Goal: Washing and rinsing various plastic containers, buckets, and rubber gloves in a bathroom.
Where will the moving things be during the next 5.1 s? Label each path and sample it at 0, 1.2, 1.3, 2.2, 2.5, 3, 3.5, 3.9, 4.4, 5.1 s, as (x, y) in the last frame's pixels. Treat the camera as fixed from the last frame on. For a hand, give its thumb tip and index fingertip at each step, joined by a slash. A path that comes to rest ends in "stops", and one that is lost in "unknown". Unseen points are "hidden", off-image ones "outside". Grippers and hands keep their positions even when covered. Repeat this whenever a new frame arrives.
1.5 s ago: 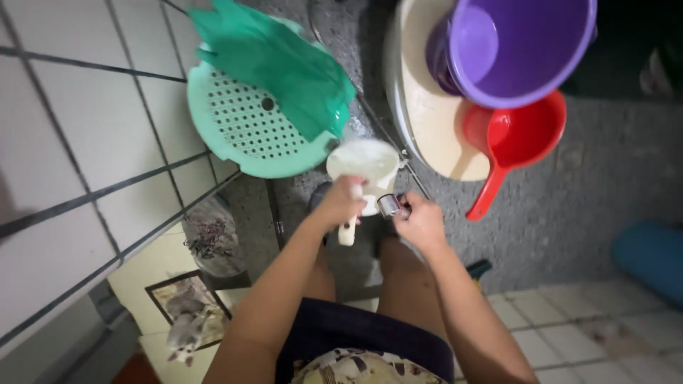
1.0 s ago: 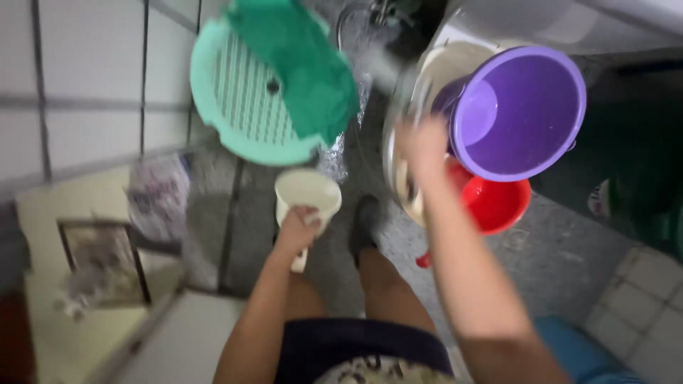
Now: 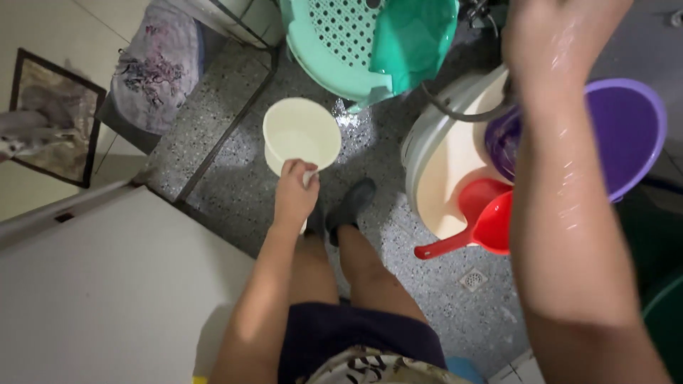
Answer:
white plastic dipper: (301, 135) (273, 153) (273, 147) (279, 140) (285, 130) (291, 122) (317, 99) (294, 96) (293, 86) (293, 86)
chrome bidet sprayer: (514, 75) (360, 138) (349, 137) (366, 130) (347, 186) (359, 191) (356, 149) (358, 127) (369, 163) (479, 255)
left hand: (314, 174)/(313, 166) (289, 188)/(288, 184) (288, 181)/(288, 177) (295, 172)/(294, 165) (308, 165)/(307, 163) (298, 163)/(301, 153) (322, 128)/(326, 110) (320, 92)/(322, 84) (340, 169)/(353, 160) (471, 273)/(445, 241)
right hand: outside (354, 147)/(361, 143) (351, 142)/(356, 140) (361, 146)/(366, 149) (348, 192)/(353, 189) (349, 188)/(354, 191) (347, 152)/(355, 164) (345, 130)/(350, 139) (352, 158)/(349, 173) (480, 225)/(502, 222)

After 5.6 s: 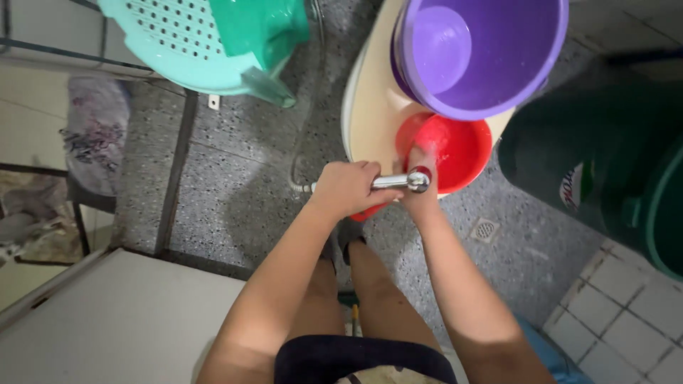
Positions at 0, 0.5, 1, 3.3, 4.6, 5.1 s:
chrome bidet sprayer: (403, 181) (324, 126) (327, 45) outside outside (343, 17)
green rubber gloves: (259, 27) (259, 27) (259, 27) outside outside outside
left hand: (399, 198)/(369, 181) (326, 144)/(310, 130) (257, 69)/(258, 35) outside outside outside
right hand: (398, 163)/(405, 156) (367, 166)/(374, 146) (303, 59)/(316, 67) (343, 6)/(352, 10) outside (326, 43)/(338, 53)

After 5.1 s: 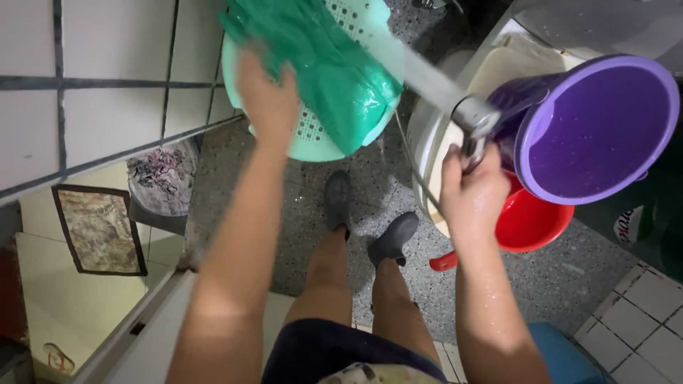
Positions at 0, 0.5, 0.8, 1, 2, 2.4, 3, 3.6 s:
chrome bidet sprayer: (475, 126) (439, 168) (437, 166) (436, 165) (417, 155) (415, 157) (431, 154) (428, 150)
green rubber gloves: (320, 66) (315, 58) (318, 59) (316, 60) (323, 50) (324, 52) (327, 53) (324, 45)
left hand: (293, 68)/(277, 46) (363, 117)/(363, 111) (359, 115)/(357, 106) (363, 129)/(359, 116) (324, 90)/(324, 80) (326, 78)/(336, 68) (361, 102)/(374, 85) (367, 92)/(376, 55)
right hand: (455, 146)/(465, 155) (424, 179)/(432, 188) (420, 177)/(426, 186) (422, 177)/(430, 188) (407, 166)/(417, 175) (399, 171)/(411, 175) (415, 168)/(425, 176) (414, 165)/(425, 174)

